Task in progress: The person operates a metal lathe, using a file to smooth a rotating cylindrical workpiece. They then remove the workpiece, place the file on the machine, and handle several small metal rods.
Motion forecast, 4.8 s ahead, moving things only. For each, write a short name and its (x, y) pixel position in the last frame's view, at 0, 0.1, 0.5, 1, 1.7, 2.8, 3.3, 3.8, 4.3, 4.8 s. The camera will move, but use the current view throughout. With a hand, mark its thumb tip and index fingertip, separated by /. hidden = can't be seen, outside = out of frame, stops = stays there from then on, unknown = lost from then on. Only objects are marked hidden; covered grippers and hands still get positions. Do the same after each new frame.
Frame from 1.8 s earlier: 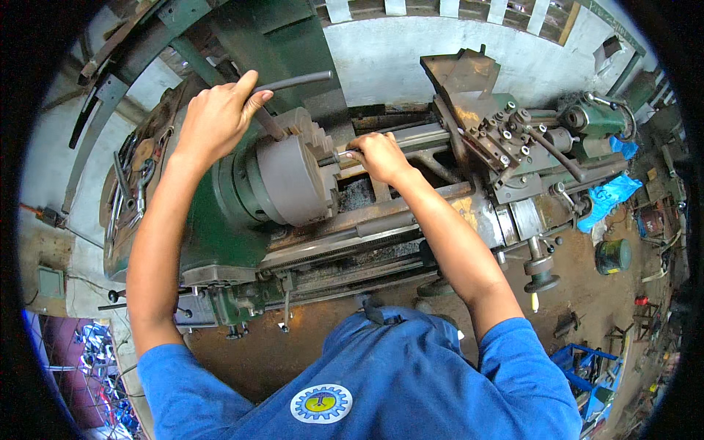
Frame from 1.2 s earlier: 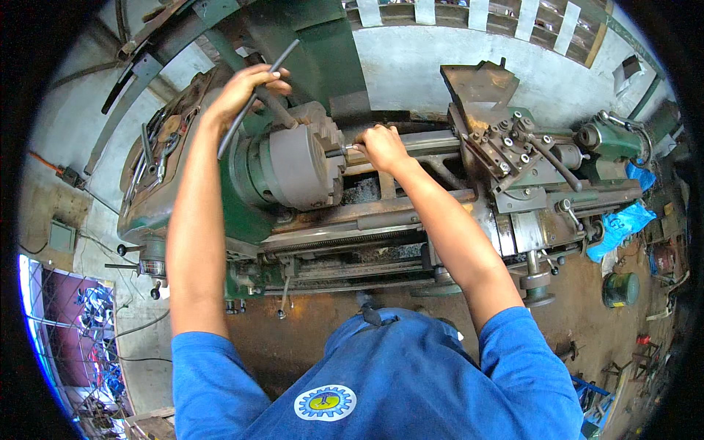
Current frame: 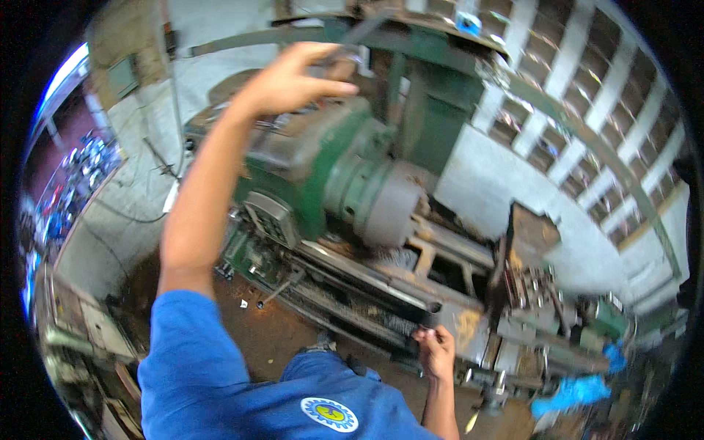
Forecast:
T-handle chuck key: (347, 53) (296, 65) (254, 89) (229, 113) stops
dark cylindrical metal sleeve: (431, 315) (414, 332) (374, 331) (304, 275) (251, 223) (200, 175) (229, 164) (238, 153) (237, 135) (232, 149)
left hand: (347, 91)/(336, 78) (301, 88)/(292, 79) (254, 103)/(253, 90) (240, 116)/(231, 101) (231, 184)/(238, 179) (219, 164)/(214, 179) (249, 160)/(234, 167) (258, 146)/(246, 156) (235, 136)/(256, 123) (222, 129)/(240, 136)
right hand: (427, 329)/(421, 331) (409, 346)/(402, 347) (362, 343)/(355, 339) (294, 292)/(287, 292) (259, 248)/(266, 243) (258, 139)/(259, 135) (282, 125)/(280, 121) (279, 128)/(279, 123) (228, 120)/(224, 109) (232, 113)/(233, 104)

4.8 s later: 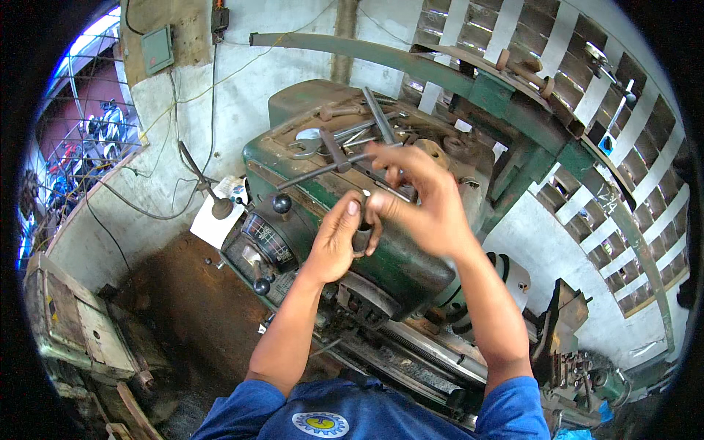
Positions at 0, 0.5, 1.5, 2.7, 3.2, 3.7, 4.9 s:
dark cylindrical metal sleeve: (361, 233) (351, 169) (372, 138) (383, 148) stops
flat metal file bar: (383, 179) (383, 179) (424, 134) (432, 167) (421, 121) (434, 109) (434, 90)
left hand: (349, 198)/(370, 212) (338, 132)/(354, 144) (367, 113)/(374, 117) (386, 130)/(394, 130) (389, 132)/(398, 131) (387, 130)/(397, 131) (385, 126)/(399, 132)
right hand: (379, 186)/(376, 166) (372, 174)/(385, 165) (420, 126)/(426, 125) (435, 179)/(446, 169) (428, 141)/(441, 127) (438, 133)/(452, 120) (443, 111)/(454, 98)

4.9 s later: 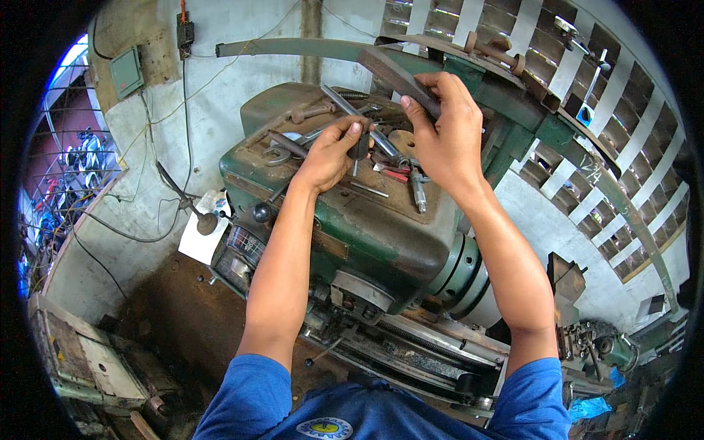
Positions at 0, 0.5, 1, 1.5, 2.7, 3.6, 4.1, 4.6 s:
dark cylindrical metal sleeve: (360, 144) (358, 145) (355, 139) (357, 144) (368, 133) (364, 126) (299, 117) (324, 158)
flat metal file bar: (398, 80) (376, 117) (381, 102) (372, 108) (410, 111) (427, 120) (369, 156) (385, 169)
bunch of small metal rods: (370, 189) (370, 189) (370, 189) (370, 189) (370, 189) (370, 189) (361, 188) (352, 187)
left hand: (356, 122)/(371, 126) (356, 121)/(369, 125) (346, 117)/(361, 118) (357, 120)/(371, 126) (371, 113)/(383, 118) (364, 102)/(372, 108) (284, 107)/(298, 103) (347, 156)/(342, 159)
right hand: (412, 100)/(423, 86) (390, 132)/(400, 116) (394, 125)/(404, 110) (387, 119)/(395, 103) (417, 120)/(425, 104) (423, 132)/(429, 121) (365, 174)/(353, 164) (354, 193)/(359, 183)

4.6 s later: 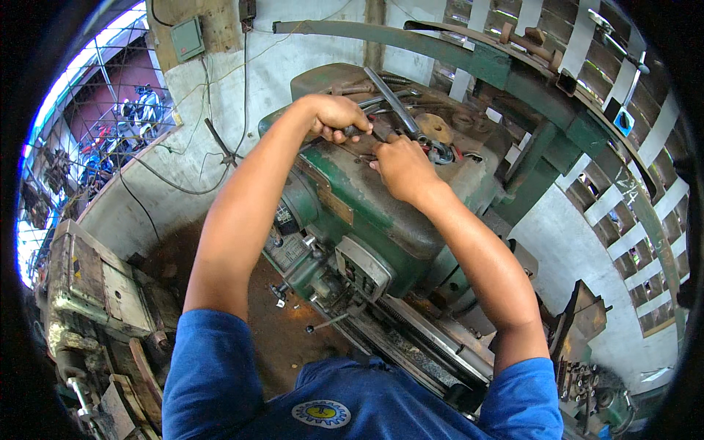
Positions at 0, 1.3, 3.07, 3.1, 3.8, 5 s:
dark cylindrical metal sleeve: (350, 130) (368, 118) hidden hidden hidden hidden
bunch of small metal rods: (367, 157) (424, 128) outside outside outside hidden
left hand: (371, 130)/(368, 133) (383, 132)/(380, 129) (429, 438)/(437, 430) outside/(440, 439) outside unknown
right hand: (373, 166)/(380, 158) (419, 116)/(416, 123) outside outside outside unknown

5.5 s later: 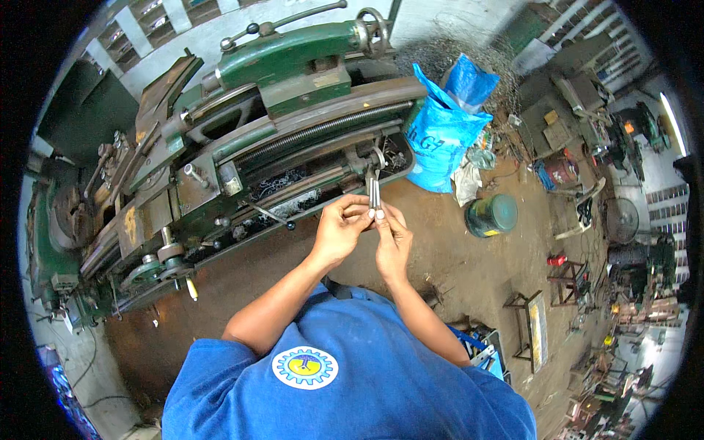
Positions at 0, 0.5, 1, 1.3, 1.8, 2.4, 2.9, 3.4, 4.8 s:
bunch of small metal rods: (374, 195) (318, 147) (282, 158) (265, 159) (298, 207) hidden hidden hidden hidden
left hand: (372, 214)/(374, 203) (325, 158)/(325, 154) (292, 166)/(296, 162) (276, 167)/(278, 163) (307, 214)/(308, 214) (344, 317)/(345, 317) (354, 316)/(342, 311) (343, 322)/(338, 323) (326, 290)/(315, 296)
right hand: (378, 213)/(374, 203) (334, 166)/(327, 140) (417, 242)/(419, 239) (415, 242)/(419, 237) (284, 196)/(288, 213) (316, 201)/(332, 212) (267, 260)/(285, 267) (293, 228)/(305, 231) (423, 208)/(430, 205)

